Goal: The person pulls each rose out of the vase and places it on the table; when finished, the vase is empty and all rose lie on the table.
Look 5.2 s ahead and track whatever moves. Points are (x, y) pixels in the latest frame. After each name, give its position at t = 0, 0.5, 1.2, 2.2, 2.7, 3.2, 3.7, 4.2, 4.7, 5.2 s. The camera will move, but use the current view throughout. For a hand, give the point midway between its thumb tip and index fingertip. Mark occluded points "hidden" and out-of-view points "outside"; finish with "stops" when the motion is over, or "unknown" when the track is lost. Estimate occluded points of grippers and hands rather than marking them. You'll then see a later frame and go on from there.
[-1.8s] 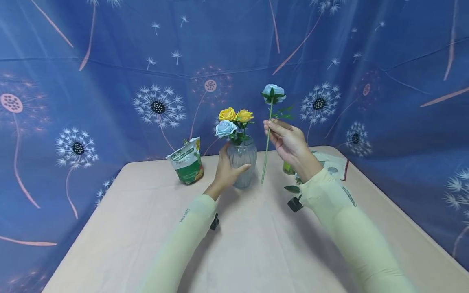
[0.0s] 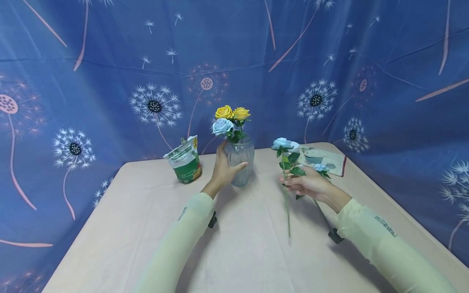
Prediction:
light blue rose: (282, 145) (281, 156) (278, 172) (274, 174) stops
right hand: (289, 178) (292, 186) (294, 200) (291, 198) (298, 189) (291, 178) (274, 163) (263, 139) (254, 129) (248, 132)

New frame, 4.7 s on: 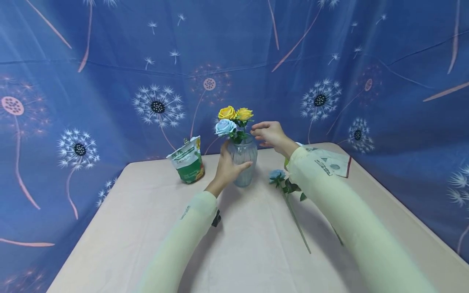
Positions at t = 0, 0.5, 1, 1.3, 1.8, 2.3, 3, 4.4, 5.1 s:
pale yellow rose: (245, 115) (244, 114) (243, 114) (245, 111) (245, 109) (254, 102) (261, 103) (275, 98) (284, 92)
right hand: (257, 130) (250, 132) (248, 133) (251, 130) (250, 128) (255, 119) (257, 120) (262, 120) (265, 118)

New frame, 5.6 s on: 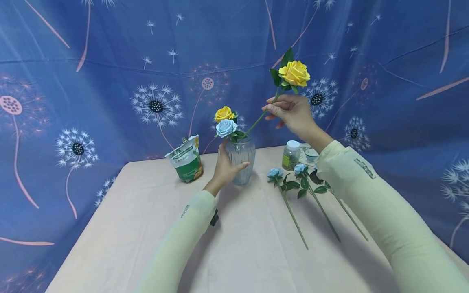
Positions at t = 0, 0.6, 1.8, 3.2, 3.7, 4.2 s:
pale yellow rose: (295, 74) (297, 67) (275, 142) (261, 164) (258, 173) (265, 174)
right hand: (271, 103) (283, 108) (279, 173) (273, 188) (274, 196) (282, 195)

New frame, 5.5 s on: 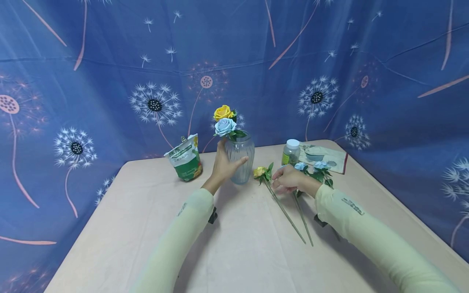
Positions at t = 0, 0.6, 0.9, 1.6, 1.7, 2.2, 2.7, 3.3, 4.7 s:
light blue rose: (225, 126) (225, 126) (225, 126) (222, 125) (223, 125) (223, 125) (227, 124) (233, 119) (265, 93)
right hand: (277, 184) (262, 153) (247, 146) (236, 139) (236, 139) (233, 139) (236, 140) (240, 132) (255, 118)

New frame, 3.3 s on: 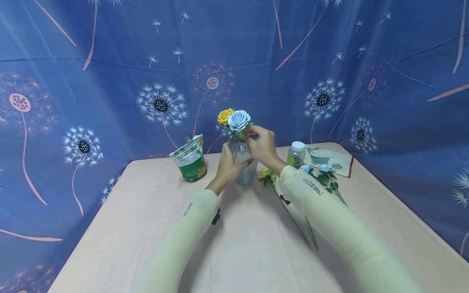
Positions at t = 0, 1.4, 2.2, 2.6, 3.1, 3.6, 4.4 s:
light blue rose: (239, 120) (272, 95) (304, 66) (321, 44) (287, 56) (315, 59) (310, 91)
right hand: (246, 133) (261, 119) (283, 99) (296, 87) (294, 101) (298, 108) (308, 134)

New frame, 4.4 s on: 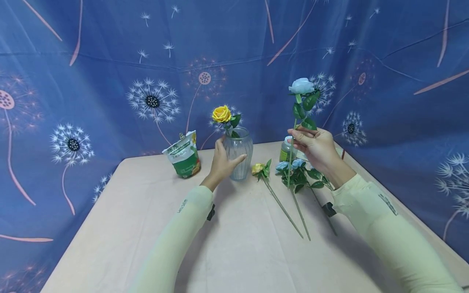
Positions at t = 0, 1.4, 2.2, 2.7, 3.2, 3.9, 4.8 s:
light blue rose: (301, 86) (334, 139) (337, 161) (332, 166) stops
right hand: (300, 128) (347, 173) (361, 191) (360, 192) (368, 178) (344, 154) (290, 141)

